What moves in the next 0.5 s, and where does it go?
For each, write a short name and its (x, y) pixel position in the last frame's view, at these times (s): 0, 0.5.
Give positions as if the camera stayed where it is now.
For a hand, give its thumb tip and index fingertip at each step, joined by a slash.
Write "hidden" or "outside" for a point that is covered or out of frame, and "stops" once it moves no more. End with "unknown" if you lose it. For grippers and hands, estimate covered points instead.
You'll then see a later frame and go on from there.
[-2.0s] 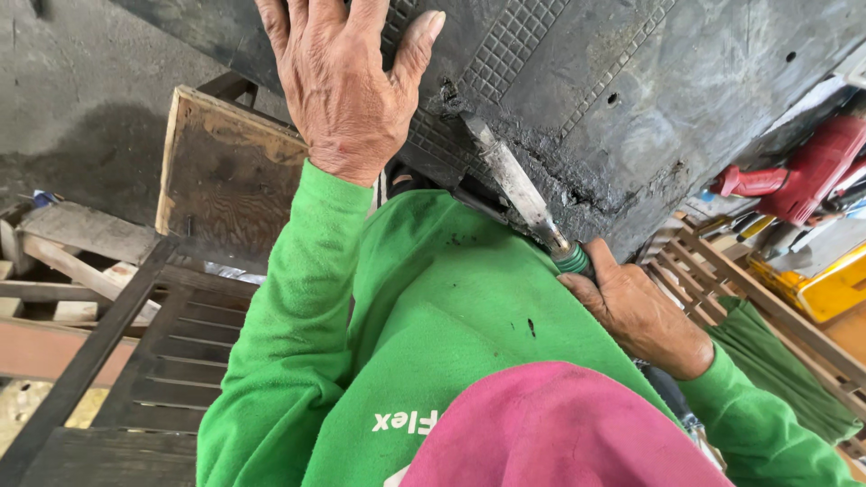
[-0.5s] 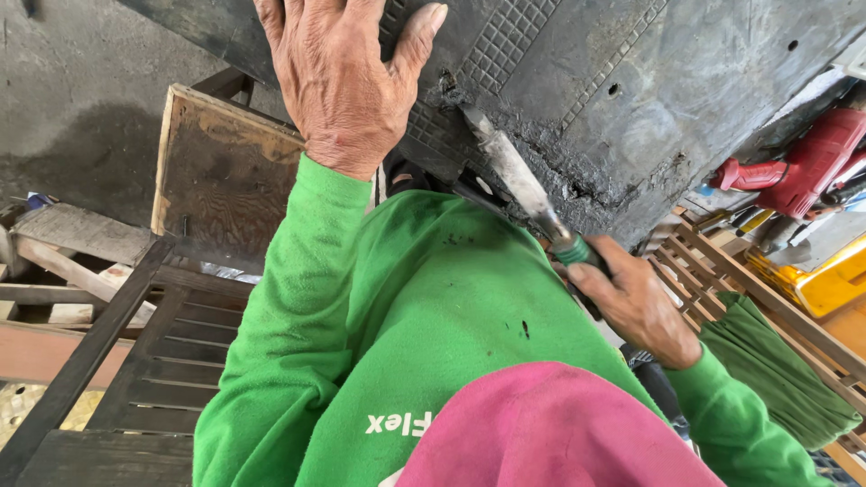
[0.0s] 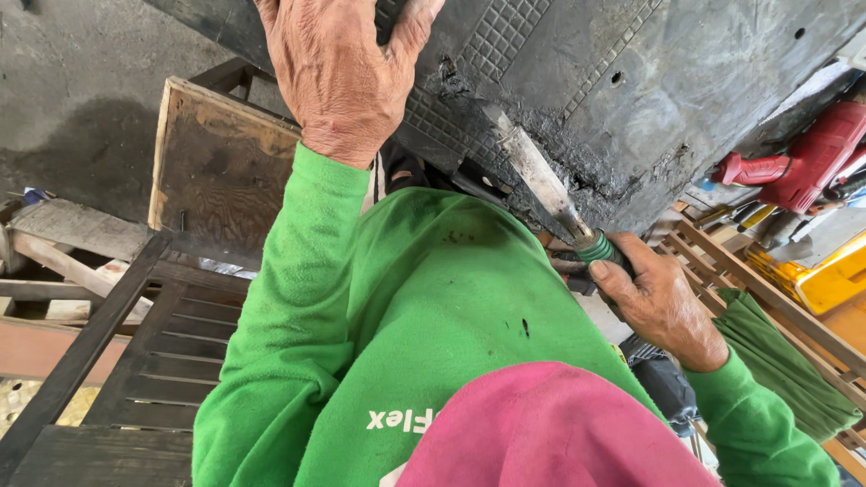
green-handled soldering iron: (563, 211) (581, 196)
right hand: (595, 266)/(598, 246) (608, 251)/(649, 233)

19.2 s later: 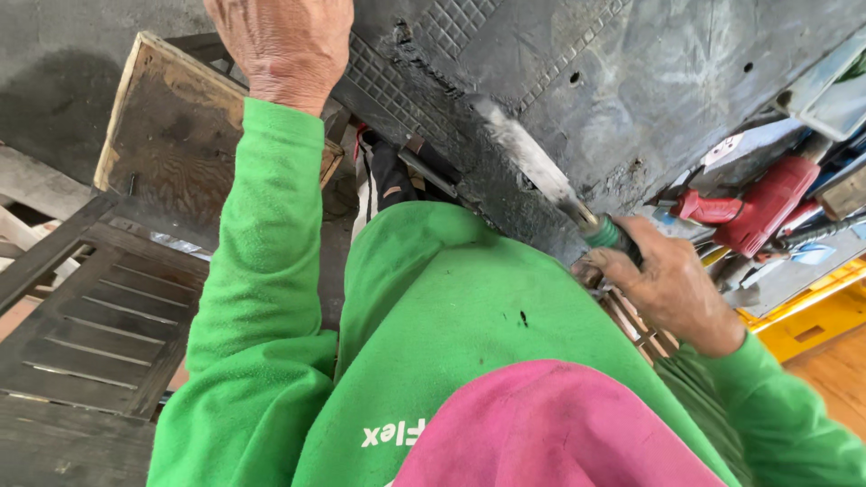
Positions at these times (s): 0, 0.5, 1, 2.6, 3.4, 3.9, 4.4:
green-handled soldering iron: (567, 200) (540, 224) (549, 217) (556, 207) (552, 203) (584, 206) (568, 205)
right hand: (601, 258)/(614, 228) (558, 281)/(568, 255) (567, 274)/(581, 246) (597, 266)/(595, 239) (590, 257)/(584, 221) (616, 258)/(607, 228) (610, 252)/(601, 225)

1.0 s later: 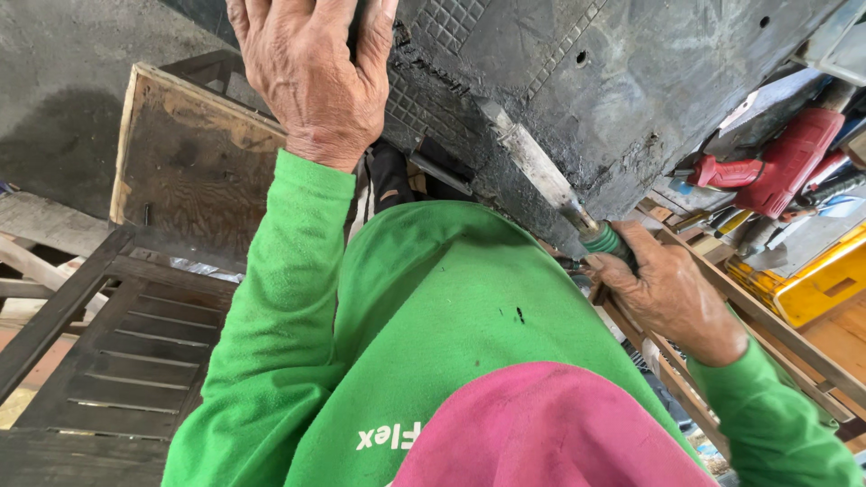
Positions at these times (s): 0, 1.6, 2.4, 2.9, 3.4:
green-handled soldering iron: (568, 204) (574, 193) (569, 189) (603, 188) (586, 189)
left hand: (386, 5)/outside (377, 115)/(365, 89) (610, 235)/(621, 240) (642, 234)/(646, 232) (628, 225)/(637, 221)
right hand: (594, 261)/(605, 231) (624, 249)/(619, 221) (616, 240)/(605, 204) (642, 238)/(629, 208) (635, 233)/(623, 206)

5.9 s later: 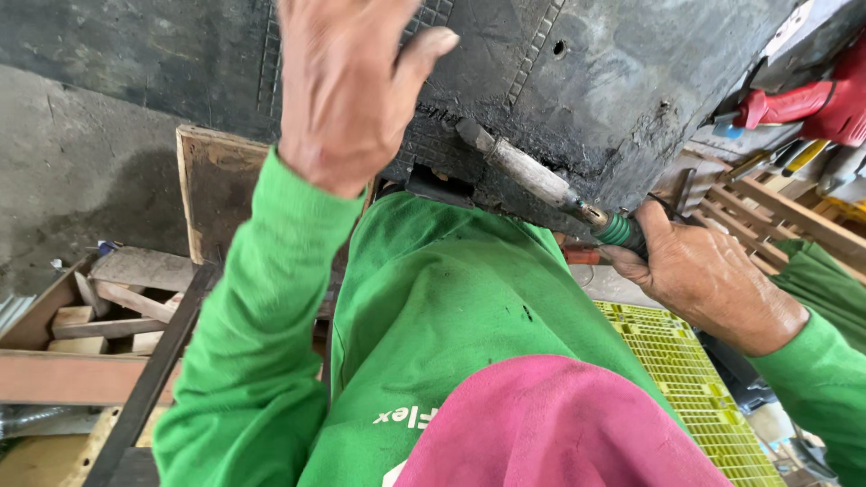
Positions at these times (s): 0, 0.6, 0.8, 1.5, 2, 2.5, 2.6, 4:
green-handled soldering iron: (574, 206) (590, 204) (582, 210) (596, 202) stops
left hand: (428, 48)/outside (339, 90)/(259, 39) (340, 80)/(272, 36) (438, 161)/(429, 102) (450, 186)/(416, 145) (453, 182)/(410, 149) stops
right hand: (609, 255)/(647, 223) (631, 256)/(644, 232) (626, 262)/(636, 235) (638, 257)/(683, 221) (644, 255)/(704, 228) (644, 254)/(705, 229) (644, 254)/(706, 228) (640, 249)/(693, 221)

